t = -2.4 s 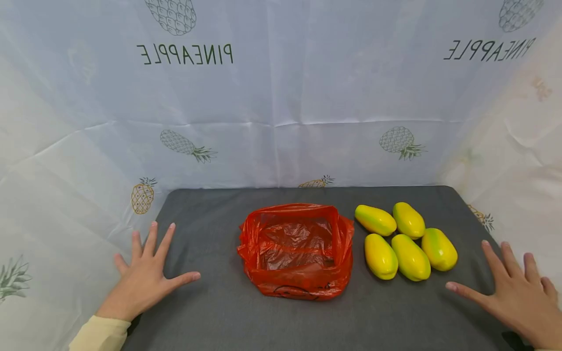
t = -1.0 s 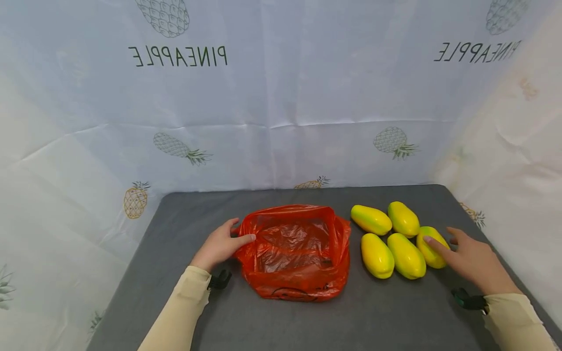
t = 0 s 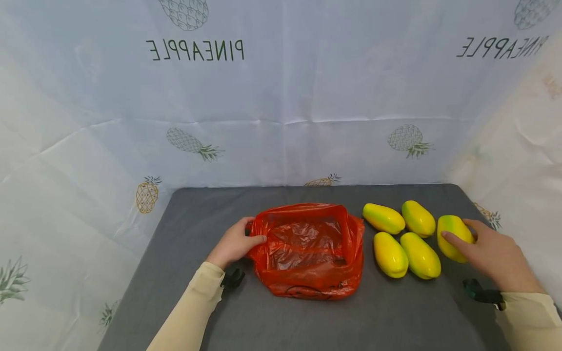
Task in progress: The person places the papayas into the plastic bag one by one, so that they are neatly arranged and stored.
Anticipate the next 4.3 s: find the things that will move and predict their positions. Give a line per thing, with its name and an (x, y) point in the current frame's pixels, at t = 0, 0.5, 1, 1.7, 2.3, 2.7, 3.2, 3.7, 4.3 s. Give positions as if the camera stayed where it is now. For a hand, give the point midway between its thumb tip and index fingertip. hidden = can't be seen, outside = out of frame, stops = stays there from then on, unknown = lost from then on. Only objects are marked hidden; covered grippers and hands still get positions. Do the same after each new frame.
yellow papaya: (455, 238) (402, 206) (317, 219) (285, 243) (279, 255) (278, 261) (279, 264) (279, 265) (287, 264)
right hand: (463, 230) (402, 198) (315, 216) (281, 244) (274, 257) (274, 264) (275, 267) (273, 267) (309, 232)

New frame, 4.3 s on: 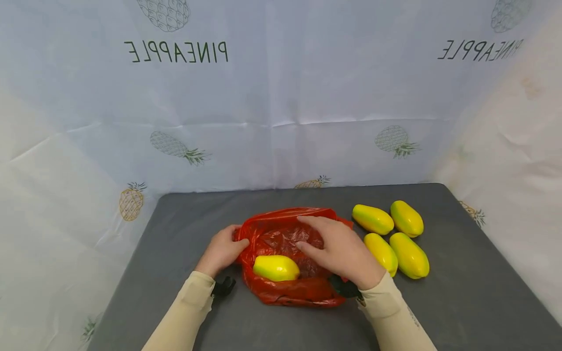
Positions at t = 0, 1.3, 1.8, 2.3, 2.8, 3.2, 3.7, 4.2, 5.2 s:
yellow papaya: (410, 255) (410, 254) (410, 255) (420, 248) (396, 225) (348, 212) (296, 217) (279, 228) (267, 234)
right hand: (298, 235) (415, 247) (415, 249) (428, 241) (402, 219) (350, 207) (297, 215) (278, 226) (266, 234)

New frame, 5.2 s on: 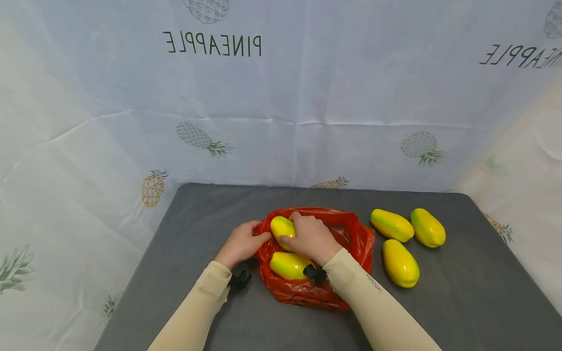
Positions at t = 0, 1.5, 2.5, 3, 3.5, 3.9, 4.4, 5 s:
yellow papaya: (400, 263) (400, 263) (400, 260) (404, 250) (389, 229) (369, 221) (332, 236) (332, 258)
right hand: (283, 232) (365, 223) (401, 254) (403, 245) (385, 225) (365, 219) (330, 235) (331, 263)

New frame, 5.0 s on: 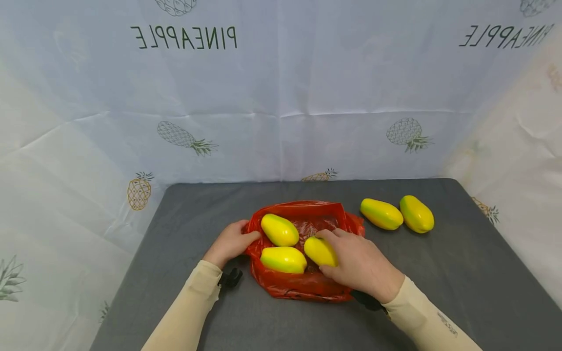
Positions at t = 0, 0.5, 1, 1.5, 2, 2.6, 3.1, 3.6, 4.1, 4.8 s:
yellow papaya: (321, 252) (320, 267) (320, 273) (320, 272) (329, 270) stops
right hand: (319, 256) (320, 276) (320, 282) (318, 274) (352, 210) (416, 194) (421, 202) (422, 206) (422, 206) (431, 202)

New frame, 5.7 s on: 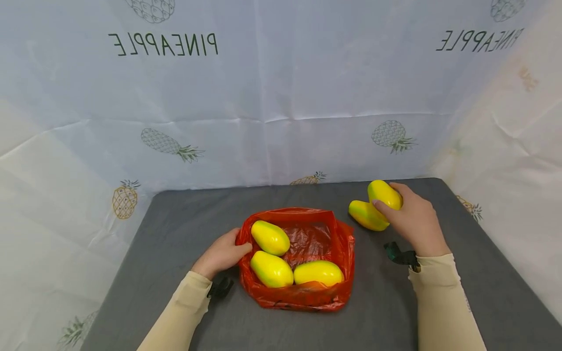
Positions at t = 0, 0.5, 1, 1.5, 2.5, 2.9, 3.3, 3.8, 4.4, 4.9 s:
yellow papaya: (385, 197) (331, 213) (307, 222) (293, 229) (292, 234) (300, 239) stops
right hand: (385, 193) (332, 212) (308, 223) (293, 230) (292, 244) (300, 228) (340, 199) (373, 201) (366, 210) (363, 212)

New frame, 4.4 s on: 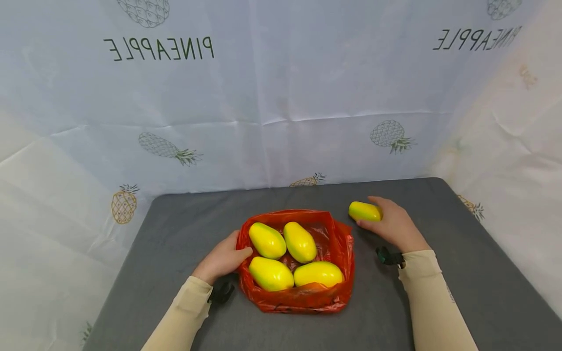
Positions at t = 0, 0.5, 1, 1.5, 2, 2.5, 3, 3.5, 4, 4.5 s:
yellow papaya: (365, 213) (366, 212) (365, 212) (364, 211) (362, 205) (343, 208) (323, 221) (320, 225) (322, 225) (324, 230)
right hand: (365, 211) (363, 214) (363, 213) (362, 213) (359, 206) (340, 211) (320, 224) (318, 228) (321, 228) (324, 226)

